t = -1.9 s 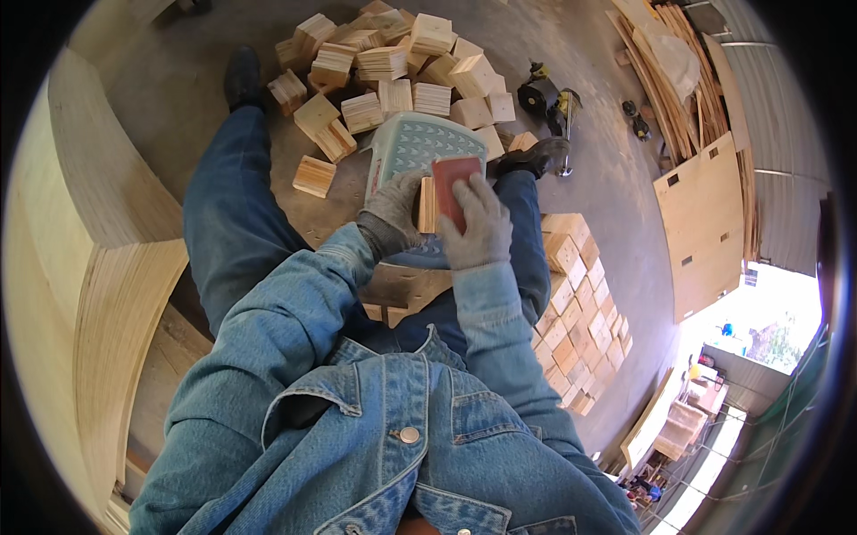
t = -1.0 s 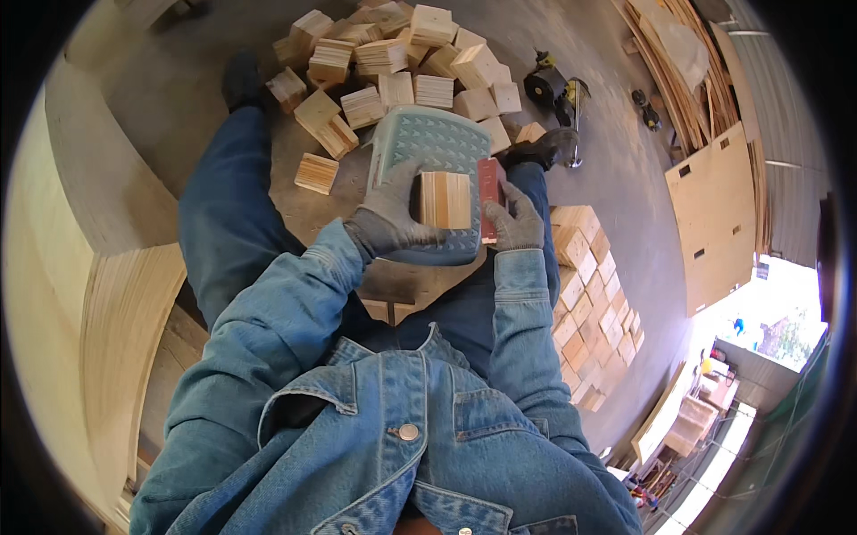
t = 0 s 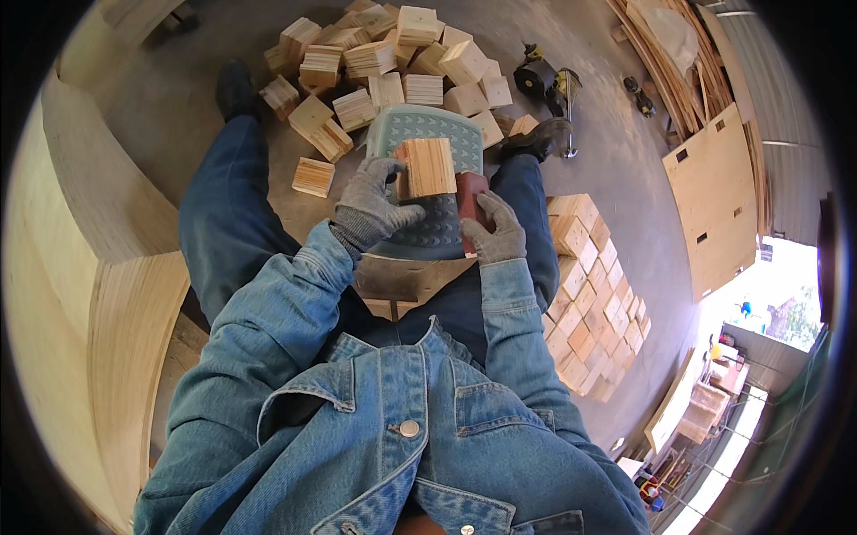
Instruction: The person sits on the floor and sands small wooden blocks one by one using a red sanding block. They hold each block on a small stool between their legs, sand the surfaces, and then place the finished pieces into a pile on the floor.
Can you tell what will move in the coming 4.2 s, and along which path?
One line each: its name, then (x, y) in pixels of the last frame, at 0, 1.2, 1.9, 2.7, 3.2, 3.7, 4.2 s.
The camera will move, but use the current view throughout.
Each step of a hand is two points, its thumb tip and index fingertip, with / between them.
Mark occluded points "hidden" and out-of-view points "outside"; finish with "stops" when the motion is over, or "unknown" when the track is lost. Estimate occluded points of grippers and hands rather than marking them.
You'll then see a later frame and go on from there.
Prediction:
red sanding block: (471, 203) (466, 161) (449, 112) (469, 171) (458, 136) (445, 182) (433, 137)
left hand: (416, 213)/(399, 162) (417, 202)/(404, 141) stops
right hand: (462, 225)/(479, 197) (448, 195)/(463, 161) (436, 137)/(447, 107) (456, 201)/(463, 169) (445, 167)/(456, 135) (431, 214)/(438, 180) (417, 172)/(428, 139)

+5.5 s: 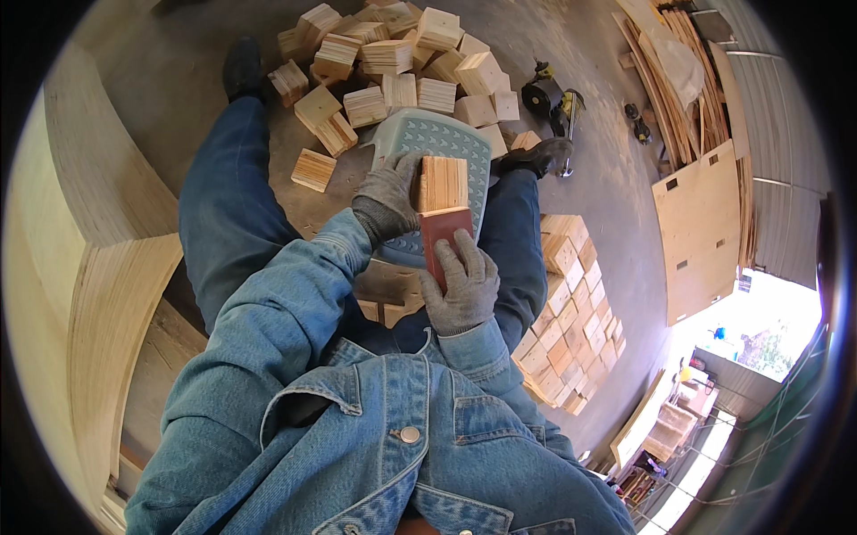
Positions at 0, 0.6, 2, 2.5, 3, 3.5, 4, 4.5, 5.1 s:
red sanding block: (447, 242) (451, 119) (473, 216) (480, 153) (482, 216) (482, 151) (482, 223) (481, 157) (482, 230)
left hand: (433, 217)/(419, 153) (430, 219)/(417, 153) (421, 220)/(422, 152) (422, 221)/(419, 153) (419, 225)/(423, 158) stops
right hand: (426, 276)/(439, 240) (437, 143)/(452, 116) (452, 245)/(469, 212) (464, 182)/(478, 153) (459, 246)/(477, 215) (465, 176)/(477, 149) (459, 252)/(476, 222) (465, 183)/(478, 153) (459, 258)/(475, 228)

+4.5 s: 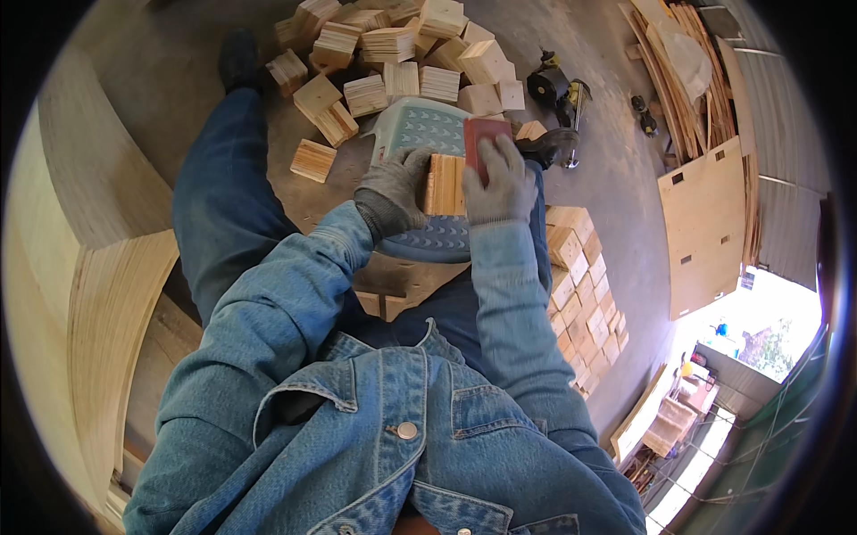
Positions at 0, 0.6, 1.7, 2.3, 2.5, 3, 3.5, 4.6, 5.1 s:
red sanding block: (486, 147) (487, 222) (489, 199) (478, 205) (473, 218) (473, 219) (466, 225) (454, 222) (465, 131)
left hand: (423, 218)/(429, 149) (420, 221)/(425, 149) (421, 217)/(422, 145) (425, 217)/(433, 159) (429, 234)/(434, 169) (427, 226)/(421, 162) (425, 210)/(420, 148) stops
right hand: (469, 173)/(483, 143) (462, 251)/(479, 220) (483, 203)/(498, 189) (468, 216)/(487, 193) (462, 230)/(480, 207) (462, 232)/(483, 209) (446, 257)/(467, 225) (437, 258)/(449, 225) (448, 162)/(465, 130)

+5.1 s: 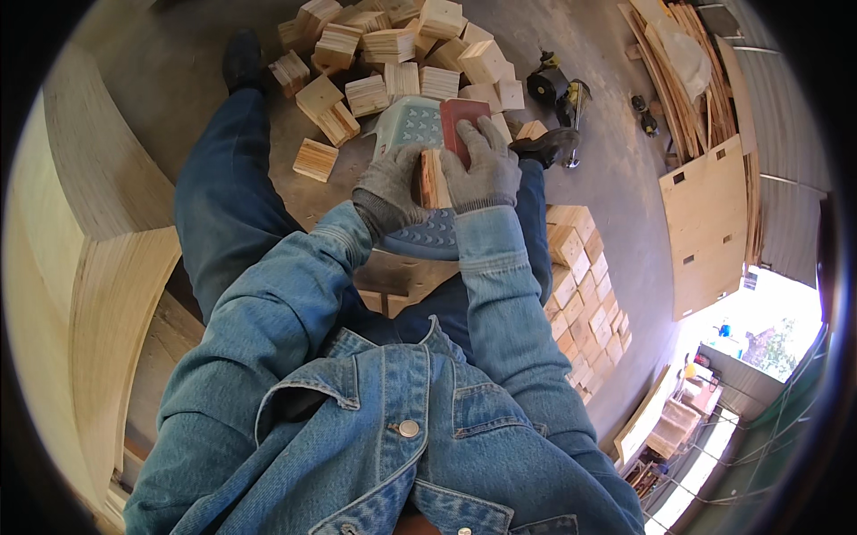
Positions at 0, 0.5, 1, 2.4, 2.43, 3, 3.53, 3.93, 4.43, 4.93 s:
red sanding block: (465, 128) (457, 221) (469, 117) (471, 195) (468, 202) (463, 127) (455, 208) (446, 156) (456, 190) (454, 171)
right hand: (448, 159)/(464, 127) (441, 258)/(454, 224) (456, 143)/(469, 115) (453, 224)/(470, 190) (448, 238)/(465, 203) (447, 156)/(459, 126) (439, 246)/(452, 208) (433, 187)/(443, 153) (439, 225)/(452, 190) (440, 203)/(450, 169)

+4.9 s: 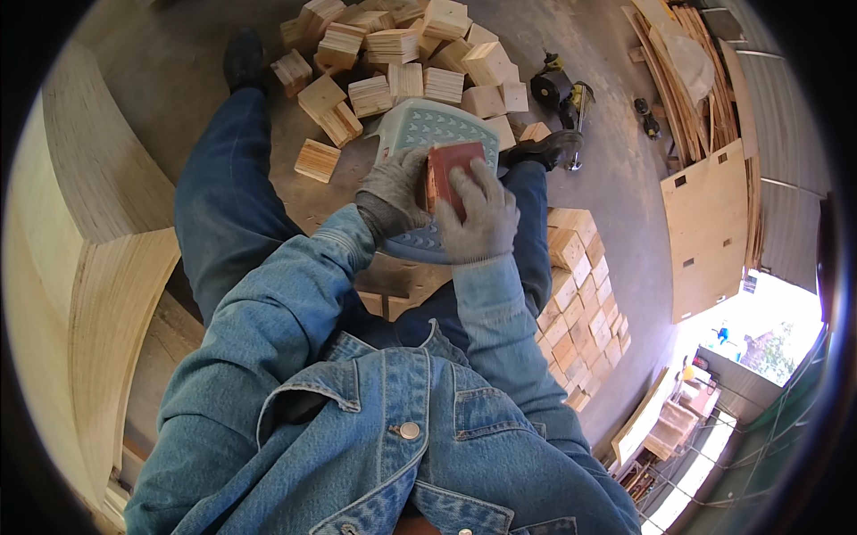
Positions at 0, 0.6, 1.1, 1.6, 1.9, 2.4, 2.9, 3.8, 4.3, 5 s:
small layered wooden block: (434, 182) (445, 171) (428, 186) (433, 182) (437, 180) (439, 184) (440, 187) (446, 183) (441, 185) (453, 178)
red sanding block: (458, 175) (463, 202) (449, 150) (460, 174) (464, 192) (470, 159) (472, 191) (475, 200) (474, 156) (473, 215)
right hand: (444, 208)/(455, 174) (444, 238)/(458, 202) (438, 183)/(448, 149) (442, 207)/(456, 172) (448, 226)/(461, 191) (453, 190)/(467, 157) (455, 224)/(468, 191) (454, 233)/(470, 198) (456, 185)/(470, 154) (454, 248)/(469, 215)

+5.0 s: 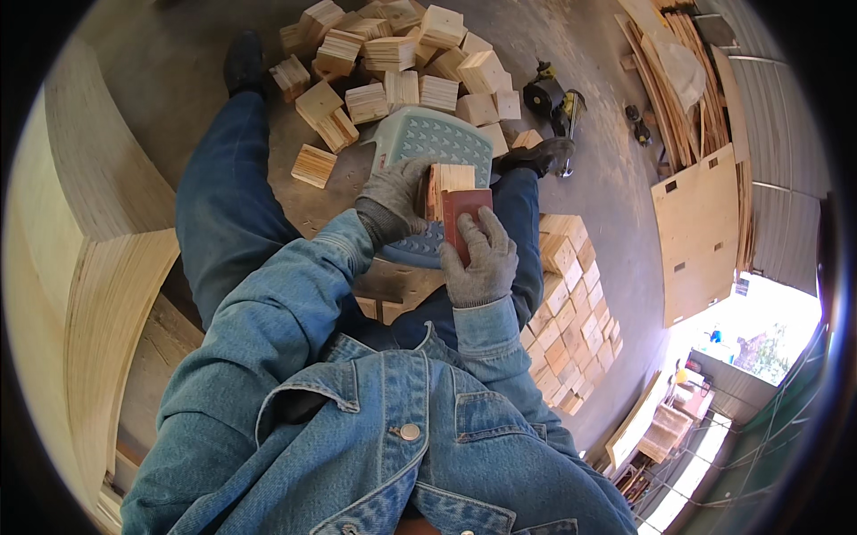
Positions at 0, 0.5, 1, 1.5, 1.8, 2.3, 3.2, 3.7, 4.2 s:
red sanding block: (467, 221) (464, 151) (468, 234) (474, 146) (475, 201) (478, 196) (476, 227) (490, 149) (489, 227)
right hand: (448, 252)/(464, 220) (448, 178)/(466, 149) (449, 266)/(465, 234) (460, 174)/(475, 147) (455, 231)/(470, 198) (463, 224)/(475, 193) (459, 258)/(474, 227) (475, 173)/(489, 147) (469, 253)/(488, 224)

